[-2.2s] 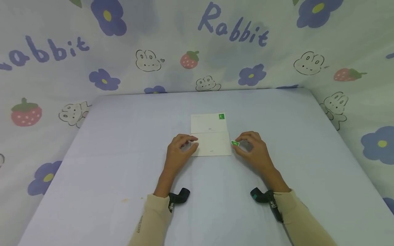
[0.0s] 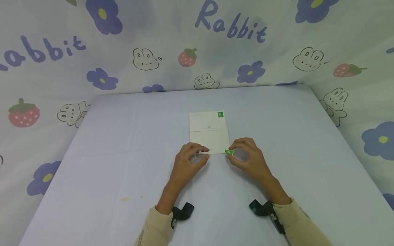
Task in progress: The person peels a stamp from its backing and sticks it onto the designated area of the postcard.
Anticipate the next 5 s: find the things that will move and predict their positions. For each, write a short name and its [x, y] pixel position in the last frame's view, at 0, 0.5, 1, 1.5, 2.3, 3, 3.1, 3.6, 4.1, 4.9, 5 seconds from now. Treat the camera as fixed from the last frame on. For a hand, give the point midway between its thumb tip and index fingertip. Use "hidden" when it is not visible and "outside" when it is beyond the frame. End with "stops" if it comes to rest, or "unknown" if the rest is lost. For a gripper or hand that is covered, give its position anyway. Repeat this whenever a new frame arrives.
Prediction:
green stamp: [229, 152] [228, 154] [226, 158] [226, 162] [226, 164] [223, 162] [223, 161] [220, 159] stops
left hand: [201, 155] [205, 158] [207, 159] [210, 163] [215, 167] [213, 165] [212, 164] stops
right hand: [223, 155] [222, 157] [220, 162] [220, 165] [219, 167] [221, 164] [222, 164] [218, 164] stops

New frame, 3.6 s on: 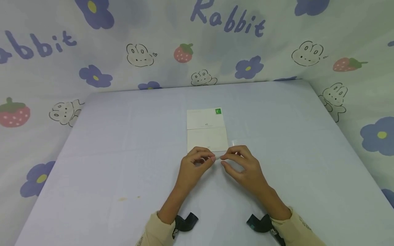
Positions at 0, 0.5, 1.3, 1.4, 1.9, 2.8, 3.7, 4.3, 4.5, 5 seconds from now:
clear stamp backing: hidden hidden hidden hidden [226, 152] [237, 135] hidden hidden hidden hidden
right hand: [216, 163] [216, 163] [217, 161] [217, 161] [222, 155] [235, 136] [232, 141] [224, 148] [222, 151] [218, 154]

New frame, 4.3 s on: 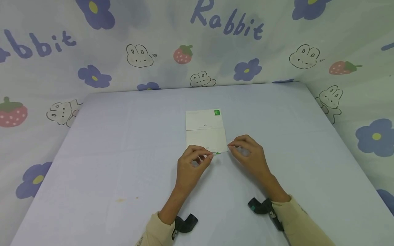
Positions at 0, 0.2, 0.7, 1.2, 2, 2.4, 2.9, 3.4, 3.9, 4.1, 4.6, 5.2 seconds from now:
left hand: [206, 157] [206, 157] [206, 157] [208, 158] [208, 159] [207, 160] [207, 156] [201, 152] [195, 149] [194, 148] [190, 146] [186, 142]
right hand: [223, 149] [221, 151] [218, 155] [215, 158] [215, 161] [215, 157] stops

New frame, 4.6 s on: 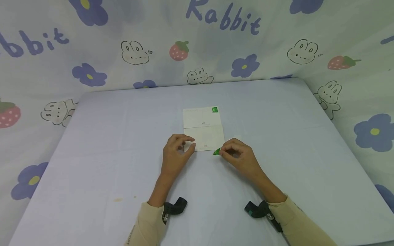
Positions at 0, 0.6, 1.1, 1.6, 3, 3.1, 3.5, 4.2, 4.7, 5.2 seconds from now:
green stamp: [217, 152] [217, 152] [217, 152] [219, 149] [221, 134] [221, 133] [221, 130] stops
left hand: [187, 144] [183, 141] [180, 138] [181, 141] stops
right hand: [214, 155] [214, 154] [214, 154] [216, 151] [218, 135] [218, 135] [218, 132] [216, 132] [216, 133] [215, 128]

